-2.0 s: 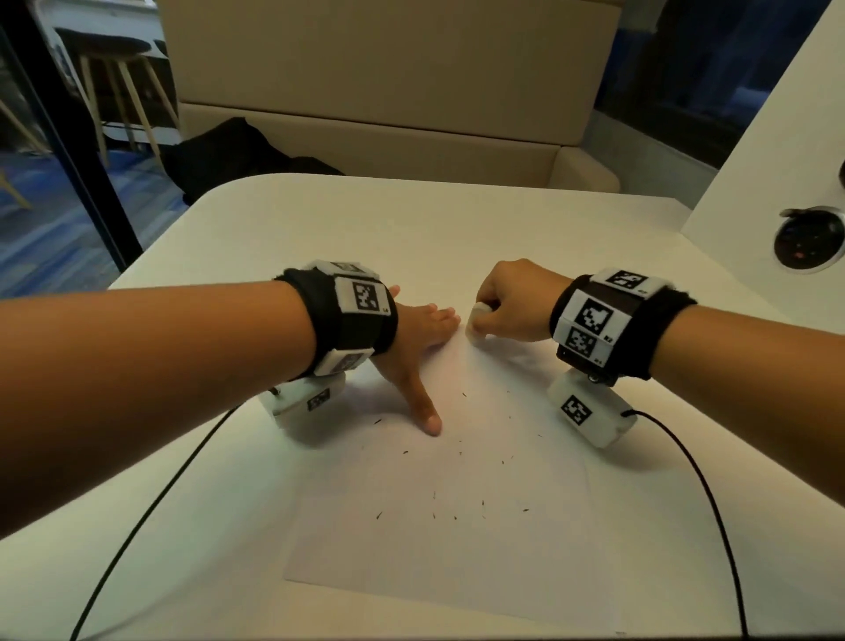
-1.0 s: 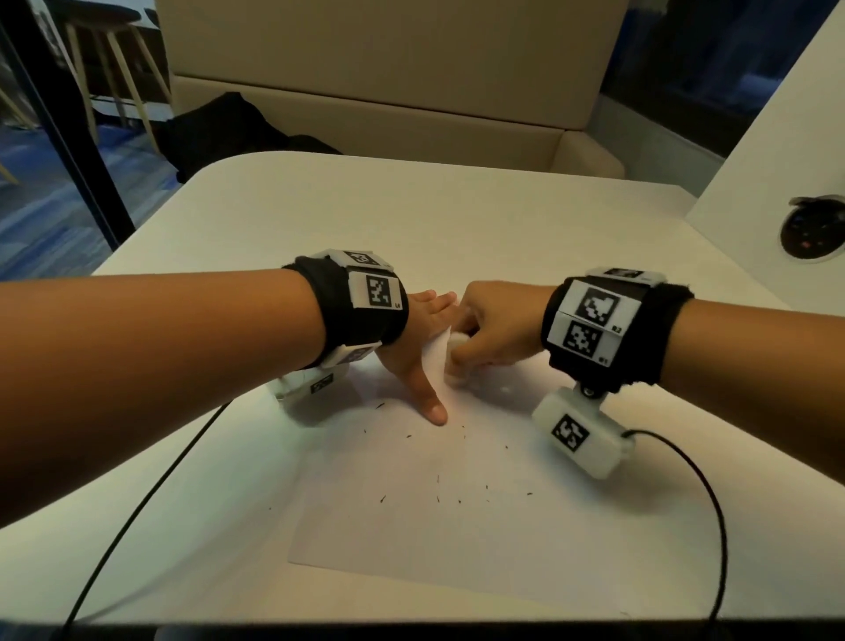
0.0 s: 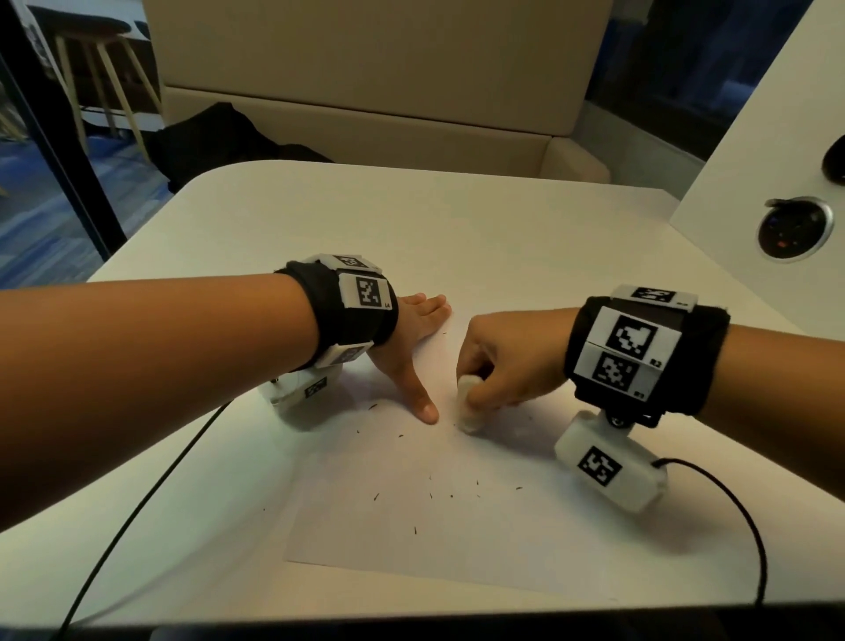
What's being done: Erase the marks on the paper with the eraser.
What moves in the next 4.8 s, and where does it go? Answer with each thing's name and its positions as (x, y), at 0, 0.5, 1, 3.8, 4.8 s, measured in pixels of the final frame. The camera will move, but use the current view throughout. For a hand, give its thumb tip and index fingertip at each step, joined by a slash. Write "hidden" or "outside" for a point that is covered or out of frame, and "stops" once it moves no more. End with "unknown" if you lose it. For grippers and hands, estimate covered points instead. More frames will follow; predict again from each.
white eraser: (469, 403) (482, 365) (491, 408) (498, 417) (501, 411)
left hand: (436, 413)/(444, 297) (472, 449)/(488, 328) (469, 449)/(478, 319) (452, 473)/(482, 344) (475, 498)/(496, 344)
right hand: (463, 414)/(485, 412) (478, 361)/(501, 377) (481, 417)/(504, 421) (486, 425)/(506, 429) (485, 409)/(512, 406)

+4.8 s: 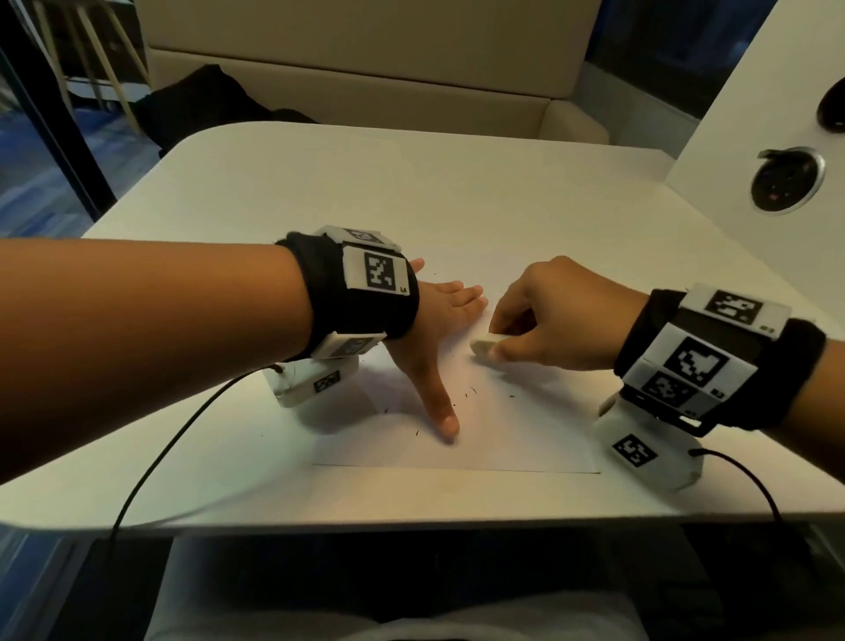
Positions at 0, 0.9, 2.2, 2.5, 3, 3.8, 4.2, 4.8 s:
white eraser: (486, 348) (467, 386) (497, 381) (510, 370) (507, 362) (446, 331) (443, 332) (466, 344)
left hand: (460, 426)/(483, 290) (452, 437)/(483, 303) (452, 436)/(480, 300) (452, 435)/(480, 299) (449, 429)/(481, 293) (408, 425)/(445, 290) stops
right hand: (470, 344)/(496, 343) (457, 380)/(512, 389) (483, 373)/(526, 380) (495, 363)/(537, 370) (488, 360)/(530, 368) (439, 330)/(466, 338) (431, 330)/(456, 336) (454, 347)/(485, 355)

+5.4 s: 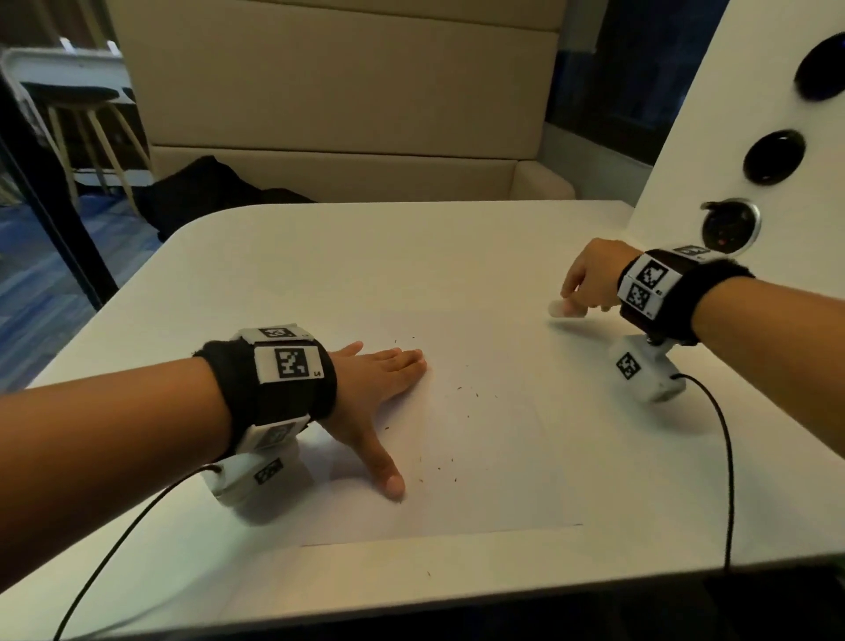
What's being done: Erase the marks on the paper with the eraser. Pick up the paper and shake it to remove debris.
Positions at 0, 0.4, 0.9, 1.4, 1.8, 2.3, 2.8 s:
white eraser: (562, 309) (594, 318) (602, 321) stops
white sheet of paper: (436, 416) (436, 416) (431, 414) (428, 410) (473, 387) (562, 321) (591, 234)
dark eraser crumbs: (444, 430) (444, 430) (444, 430) (431, 430) (467, 388) (567, 354) (567, 419)
left hand: (403, 485)/(424, 354) (411, 379)/(388, 310) (370, 414)/(300, 388) (388, 438)/(340, 396) (430, 382)/(374, 330) (490, 316)/(494, 295) (494, 301)/(508, 256)
right hand: (563, 310)/(568, 304) (582, 318)/(608, 314) (486, 440)/(522, 391) (483, 444)/(512, 409) (533, 397)/(563, 349) (654, 350)/(659, 324) (708, 303)/(707, 281)

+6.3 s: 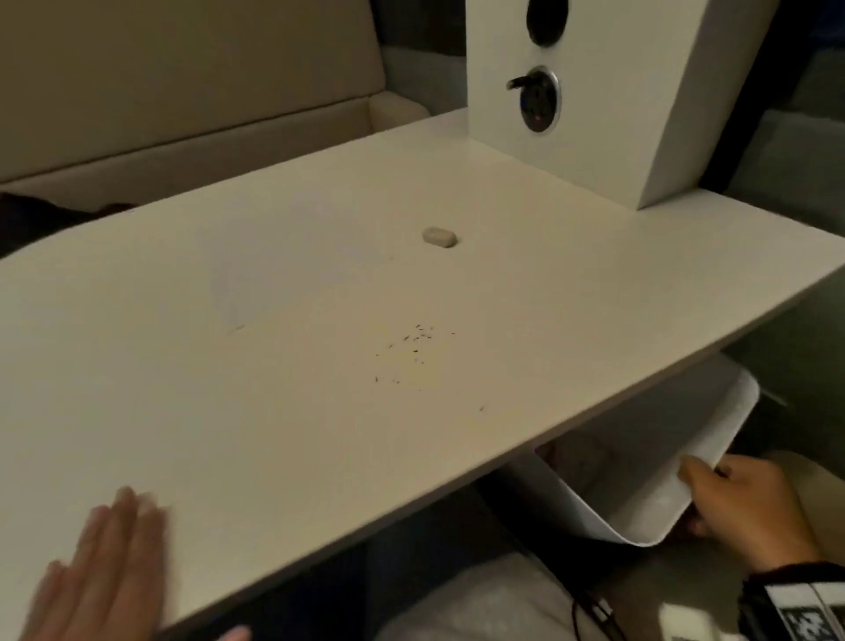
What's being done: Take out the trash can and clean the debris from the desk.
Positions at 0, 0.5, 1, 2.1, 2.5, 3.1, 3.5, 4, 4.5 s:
dark eraser crumbs: (412, 346) hidden hidden (465, 384) (482, 389) (502, 384) (578, 392) (588, 387) hidden

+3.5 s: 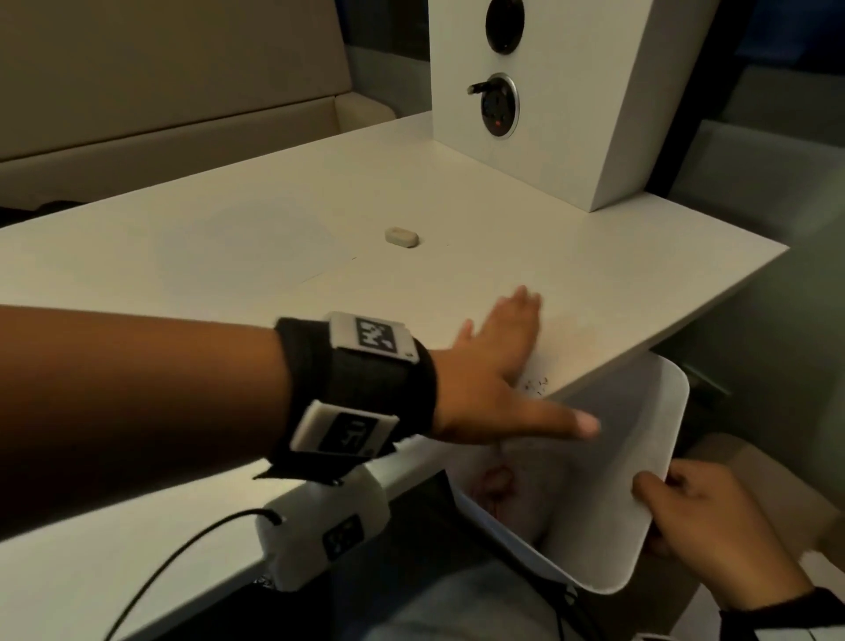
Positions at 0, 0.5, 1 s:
left hand: (589, 425)/(535, 292) (583, 461)/(548, 315) (598, 490)/(593, 374)

